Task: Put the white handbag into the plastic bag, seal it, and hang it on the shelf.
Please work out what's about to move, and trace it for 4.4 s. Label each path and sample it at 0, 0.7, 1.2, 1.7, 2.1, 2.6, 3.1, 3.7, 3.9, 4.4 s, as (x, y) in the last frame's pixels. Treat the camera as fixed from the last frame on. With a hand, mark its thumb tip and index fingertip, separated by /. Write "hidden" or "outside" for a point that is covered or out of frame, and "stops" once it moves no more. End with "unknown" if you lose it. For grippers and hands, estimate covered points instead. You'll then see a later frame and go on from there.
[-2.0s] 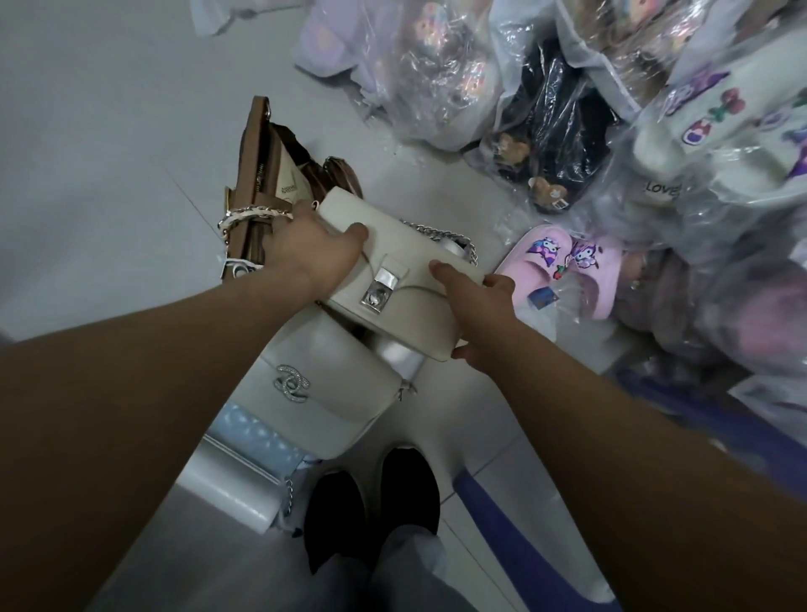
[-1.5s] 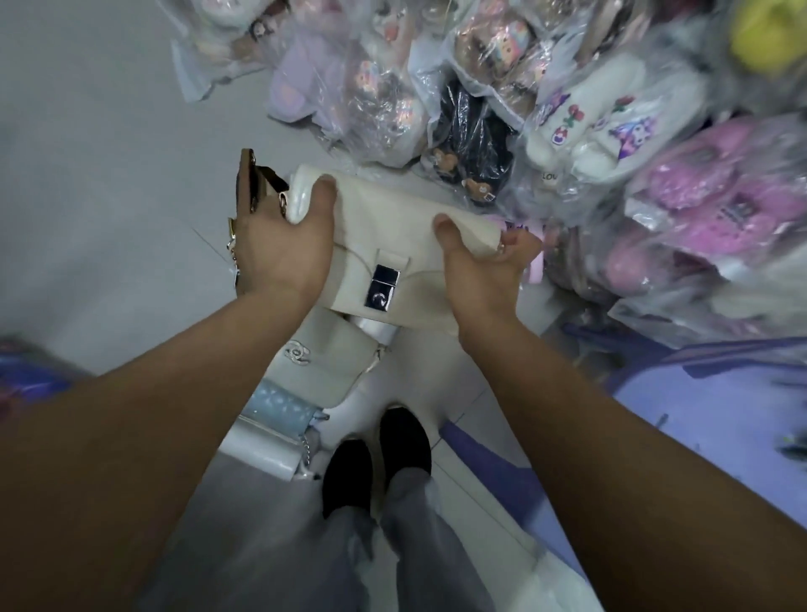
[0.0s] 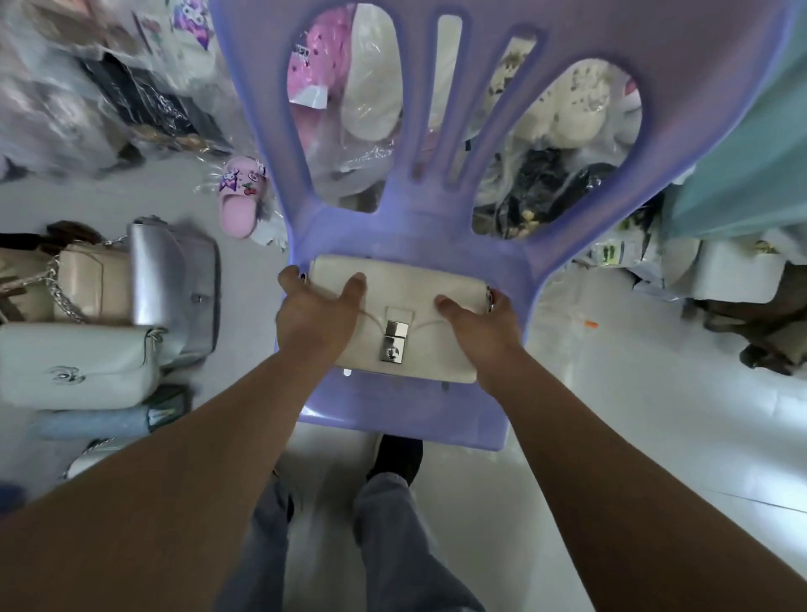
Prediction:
white handbag with rectangular silver clasp: (397, 318) (416, 302) stops
clear plastic bag: hidden hidden (521, 357) (521, 357) (524, 364) (575, 395) (681, 379) (343, 294) (324, 297) (348, 292)
left hand: (356, 271)/(301, 270) (519, 349)/(472, 300) (588, 436)/(565, 409) (511, 387)/(497, 391) (518, 390)/(507, 389) (548, 404)/(515, 395) (607, 370)/(586, 322) (271, 266)/(248, 225) (268, 279)/(235, 236) (327, 255)/(328, 240)
right hand: (440, 294)/(474, 291) (544, 355)/(589, 340) (588, 450)/(604, 439) (516, 413)/(535, 392) (532, 416)/(533, 408) (581, 435)/(584, 438) (695, 458)/(663, 474) (374, 312)/(421, 314) (386, 306)/(388, 311) (343, 269)/(337, 279)

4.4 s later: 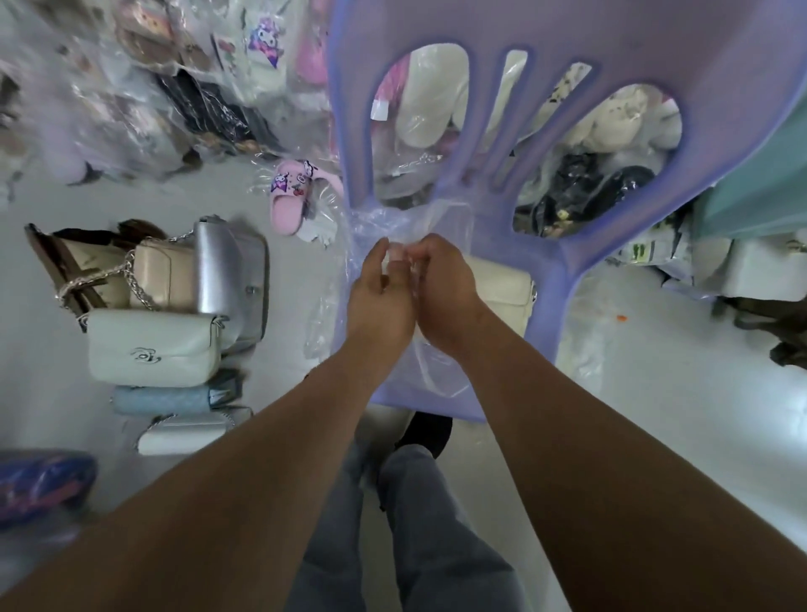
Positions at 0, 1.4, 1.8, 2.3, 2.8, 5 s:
white handbag with rectangular silver clasp: (494, 294) (449, 320) (411, 292) (408, 301) (391, 351) (428, 262)
clear plastic bag: (410, 284) (314, 292) (298, 280) (314, 281) (293, 324) (391, 169)
left hand: (395, 252)/(392, 238) (247, 276)/(252, 262) (247, 289)/(244, 263) (274, 243)/(285, 258) (335, 216)/(323, 231) (384, 203)/(319, 155)
right hand: (408, 264)/(408, 272) (416, 311)/(443, 269) (418, 285)/(414, 244) (397, 303)/(414, 254) (388, 356)/(374, 268) (436, 253)/(474, 204)

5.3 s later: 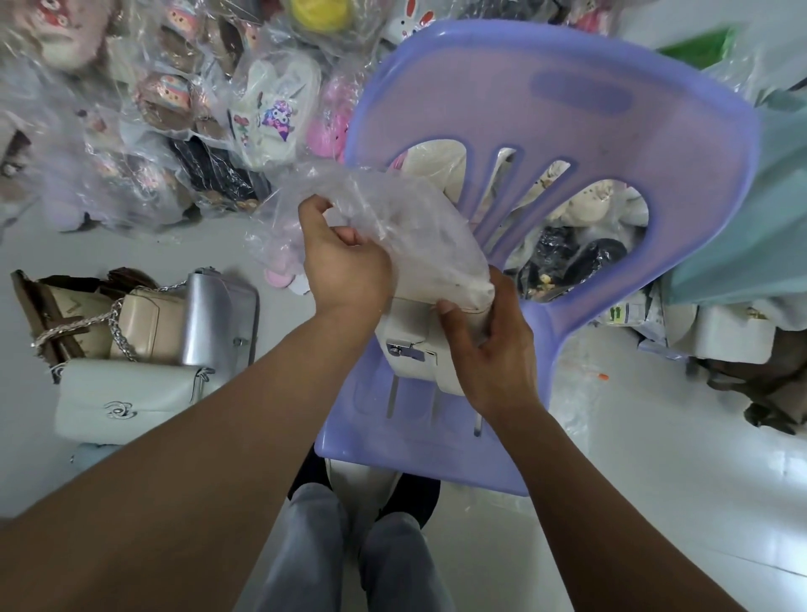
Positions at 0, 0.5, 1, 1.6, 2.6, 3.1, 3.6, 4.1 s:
white handbag with rectangular silver clasp: (426, 326) (454, 323) (454, 323) (454, 323) (457, 328) (459, 328) (451, 340) (452, 351)
clear plastic bag: (391, 230) (396, 256) (448, 253) (425, 253) (422, 278) (429, 277) (429, 285) (455, 297)
left hand: (362, 237)/(339, 203) (329, 292)/(310, 238) (385, 265)/(402, 270) (383, 290)/(398, 286) (378, 293)/(384, 286) (403, 305)/(411, 302) (389, 311)/(398, 330) (382, 322)/(394, 338)
right hand: (449, 300)/(473, 268) (513, 288)/(509, 259) (544, 283)/(529, 260) (522, 288)/(517, 277) (504, 364)/(484, 341) (508, 333)/(493, 323) (497, 365)/(483, 368) (500, 363)/(494, 367)

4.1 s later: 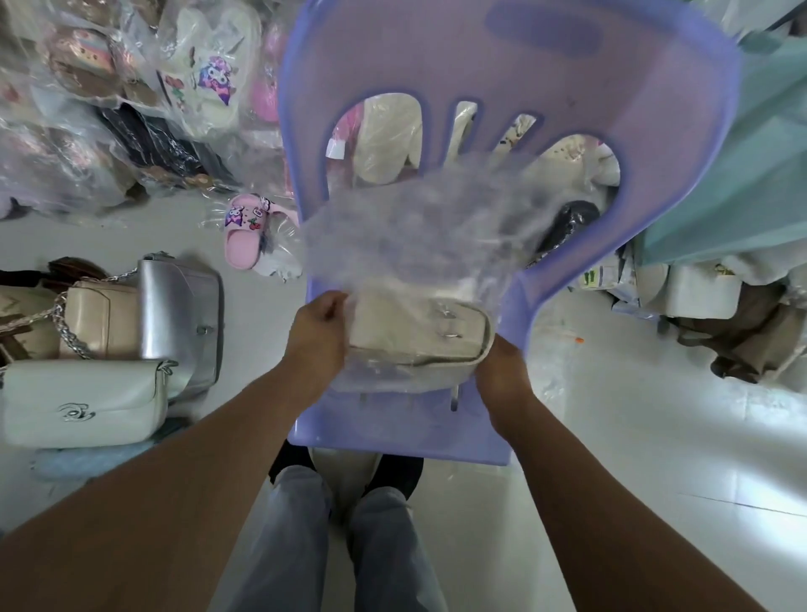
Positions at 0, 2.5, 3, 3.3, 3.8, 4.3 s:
white handbag with rectangular silver clasp: (419, 331) hidden (424, 344) (441, 326) (445, 294) (399, 280)
clear plastic bag: (422, 271) hidden (415, 346) (432, 328) (438, 287) (397, 279)

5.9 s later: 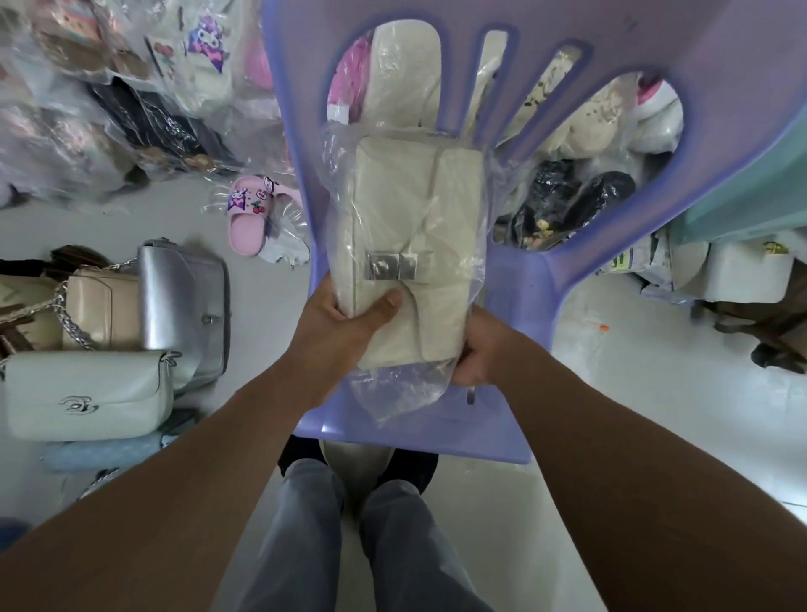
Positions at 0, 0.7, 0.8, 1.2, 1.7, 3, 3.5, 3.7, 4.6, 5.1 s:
white handbag with rectangular silver clasp: (412, 252) (391, 251) (389, 248) (374, 245) (412, 265) (469, 223) (484, 234) (464, 222) (488, 225) (488, 234)
clear plastic bag: (410, 265) (390, 260) (389, 256) (375, 253) (412, 283) (469, 228) (508, 204) (512, 178) (503, 189) (495, 207)
left hand: (399, 295)/(384, 271) (370, 299)/(369, 278) (371, 296)/(371, 274) (360, 298)/(365, 276) (399, 298)/(397, 289) (393, 167)/(413, 192) (462, 235)/(439, 152) (429, 117)/(434, 98) (550, 54)/(455, 75) (457, 183)/(464, 157)

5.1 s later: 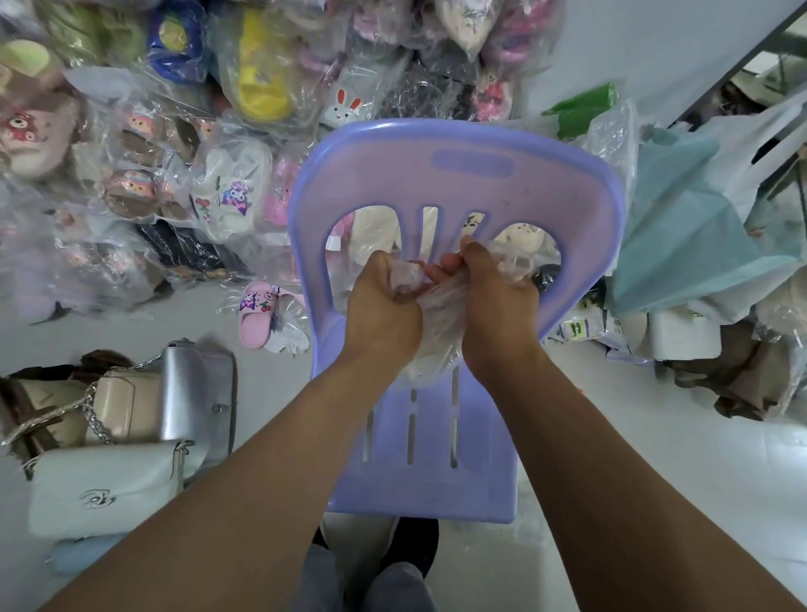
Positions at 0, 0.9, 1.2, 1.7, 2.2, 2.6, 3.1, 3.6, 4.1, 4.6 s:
white handbag with rectangular silver clasp: (436, 331) (427, 340) (431, 350) (419, 351) (422, 353) (407, 358) (415, 352) (418, 344) (430, 339) (449, 393)
clear plastic bag: (439, 313) (425, 323) (430, 340) (419, 336) (424, 340) (411, 348) (418, 342) (420, 338) (430, 333) (452, 385)
left hand: (414, 298)/(416, 284) (406, 276)/(413, 259) (421, 271)/(426, 257) (423, 307)/(404, 265) (403, 292)/(414, 278) (425, 289)/(416, 279) (428, 259)/(434, 265) (396, 271)/(392, 260) (375, 292)/(387, 281) (421, 323)/(450, 358)
right hand: (457, 245)/(448, 263) (404, 250)/(393, 268) (407, 229)/(387, 283) (407, 262)/(396, 247) (424, 292)/(422, 258) (449, 290)/(447, 285) (443, 289)/(461, 304) (454, 303)/(465, 309) (477, 303)/(482, 311) (459, 322)/(533, 338)

